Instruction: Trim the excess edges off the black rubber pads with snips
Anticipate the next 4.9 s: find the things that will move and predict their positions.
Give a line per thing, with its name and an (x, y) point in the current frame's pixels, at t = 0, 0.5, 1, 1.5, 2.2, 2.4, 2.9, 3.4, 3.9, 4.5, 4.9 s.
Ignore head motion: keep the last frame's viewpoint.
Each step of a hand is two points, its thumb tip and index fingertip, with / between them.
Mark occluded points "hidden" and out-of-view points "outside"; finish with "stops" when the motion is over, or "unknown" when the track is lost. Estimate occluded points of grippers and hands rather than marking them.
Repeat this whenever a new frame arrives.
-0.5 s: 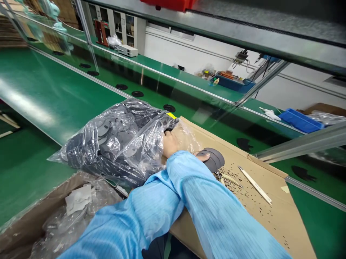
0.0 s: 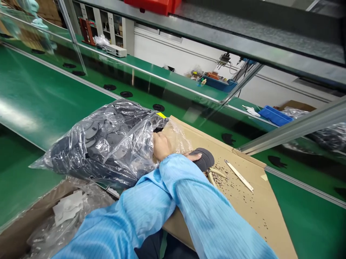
layered black rubber pad: hidden (201, 158) (204, 154) (203, 154) (207, 156) (213, 162) (217, 127) (193, 123) stops
oval black rubber pad: hidden (213, 156) (206, 159) (218, 163) (202, 174) stops
notched black rubber pad: (228, 139) (228, 139) (228, 139) (228, 139) (228, 139) (228, 139) (222, 135) (217, 132) (222, 129) (203, 155) (207, 157)
right hand: (154, 139)/(150, 137) (215, 164)/(213, 158) (207, 168)/(199, 158) (221, 166)/(217, 162) (212, 164)/(211, 158) (209, 165)/(208, 159) (215, 124)/(215, 124) (214, 136)/(218, 133) (221, 135)/(219, 133) (199, 171)/(200, 165) (199, 176)/(203, 169)

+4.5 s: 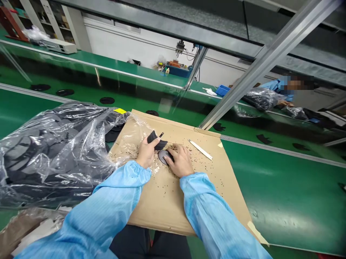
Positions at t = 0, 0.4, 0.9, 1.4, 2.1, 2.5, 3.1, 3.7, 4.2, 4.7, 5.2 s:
cream-handled snips: (179, 157) (179, 157) (179, 157) (179, 157) (179, 157) hidden hidden (174, 155) (174, 150) (174, 151) (182, 145)
oval black rubber pad: (165, 157) (166, 158) (177, 151) (171, 151) (171, 155) (168, 146) (171, 149) (161, 142) (160, 141) (160, 141) (164, 140)
notched black rubber pad: (156, 140) (156, 141) (158, 146) (165, 152) (166, 156) (165, 148) (168, 151) (159, 143) (157, 143) (157, 143) (161, 141)
left hand: (161, 137)/(157, 134) (164, 140)/(160, 135) (164, 138)/(163, 139) (173, 152)/(172, 146) (174, 158)/(172, 152) (169, 145)/(167, 140) (173, 151)/(173, 144) (161, 140)/(160, 136) (159, 140)/(160, 136) (159, 139)/(158, 135) (163, 139)/(160, 133)
right hand: (166, 156)/(167, 150) (165, 160)/(168, 153) (178, 148)/(180, 148) (173, 150)/(178, 153) (173, 155)/(176, 164) (175, 154)/(171, 147) (176, 154)/(171, 150) (171, 158)/(175, 149) (175, 153)/(174, 144) (174, 154)/(172, 146) (183, 149)/(180, 142)

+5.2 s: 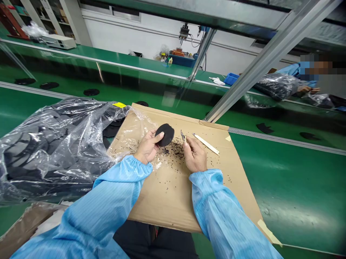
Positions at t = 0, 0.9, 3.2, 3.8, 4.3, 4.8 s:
cream-handled snips: (184, 140) (171, 149) hidden (187, 145) stops
oval black rubber pad: (165, 134) (159, 140) (169, 142) hidden hidden hidden
notched black rubber pad: (163, 135) (157, 142) (167, 143) hidden hidden hidden
right hand: (186, 143)/(183, 137) (174, 152)/(169, 145) unknown

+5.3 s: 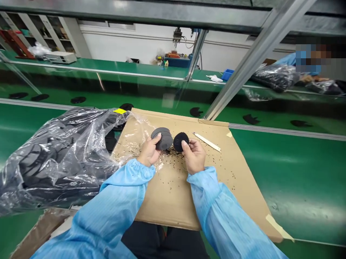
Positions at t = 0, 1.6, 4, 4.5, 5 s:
clear bag of black pads: (62, 160) (76, 143) hidden (92, 140) (92, 147)
oval black rubber pad: (163, 138) (170, 110) stops
notched black rubber pad: (161, 138) (170, 110) stops
oval black rubber pad: (181, 142) (179, 144) (173, 145) stops
left hand: (163, 133)/(161, 130) (143, 133)/(143, 122) unknown
right hand: (182, 141)/(185, 142) (182, 145)/(179, 143) (177, 144)/(174, 142) stops

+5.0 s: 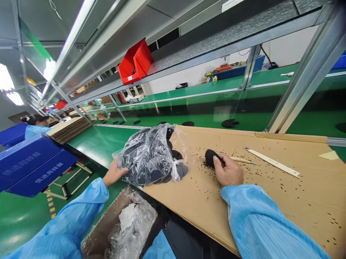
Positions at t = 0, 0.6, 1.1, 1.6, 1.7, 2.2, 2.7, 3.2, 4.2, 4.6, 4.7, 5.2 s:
clear bag of black pads: (149, 155) (154, 147) (153, 145) (148, 152) (150, 152) (140, 152) stops
oval black rubber pad: (212, 158) (212, 158) (207, 161) (205, 162) (206, 162) (206, 162) (206, 163) (207, 161) (213, 157) (226, 156) (224, 155) (215, 155)
notched black rubber pad: (230, 123) (230, 123) (230, 123) (230, 123) (230, 123) (230, 123) (230, 123) (230, 123) (230, 114) (201, 132) (197, 140) (200, 148)
left hand: (128, 166)/(123, 156) (133, 142)/(130, 139) (132, 137)/(128, 135) (131, 159)/(124, 147) (140, 160)/(136, 146) (171, 173)/(172, 166) (155, 167)/(151, 160) (173, 159)/(173, 154) (218, 125)/(212, 122) (205, 135)/(205, 136) (205, 143)/(207, 144) (216, 154)/(216, 152)
right hand: (215, 157)/(214, 156) (214, 158)/(213, 156) (210, 159)/(209, 158) (209, 160)/(207, 160) (209, 161)/(207, 159) (209, 161)/(207, 160) (209, 161)/(207, 160) (210, 160)/(208, 160) (219, 161)/(213, 160) (228, 154)/(228, 154) (226, 154)/(227, 154) (221, 154)/(223, 153)

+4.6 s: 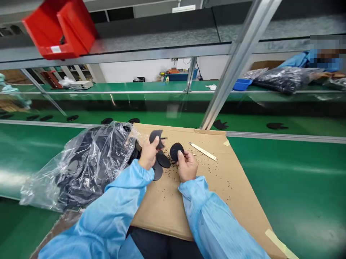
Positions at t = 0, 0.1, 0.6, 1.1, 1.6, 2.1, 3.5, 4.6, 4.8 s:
cream-handled snips: (182, 154) (182, 154) (182, 154) (182, 154) (182, 154) (182, 154) (173, 157) (183, 148) (182, 149)
oval black rubber pad: (177, 152) (175, 151) (169, 152) (169, 156) (165, 150) (162, 150) (163, 150) (161, 149) (160, 147)
notched black rubber pad: (157, 139) (154, 148) (158, 152) (158, 157) (156, 152) (153, 151) (152, 152) (165, 150) (157, 146)
left hand: (160, 134)/(160, 134) (160, 142)/(162, 142) (169, 152)/(169, 149) (170, 155)/(171, 150) (166, 150)/(165, 146) (163, 148)/(161, 151) (164, 151)/(167, 148) (160, 150)/(159, 146) (163, 148)/(159, 143)
right hand: (178, 151)/(178, 150) (177, 151)/(177, 149) (173, 152)/(174, 149) (173, 153)/(178, 164) (168, 157)/(168, 153) (177, 153)/(181, 146) (171, 156)/(169, 151) (181, 152)/(184, 145) (180, 151)/(181, 143)

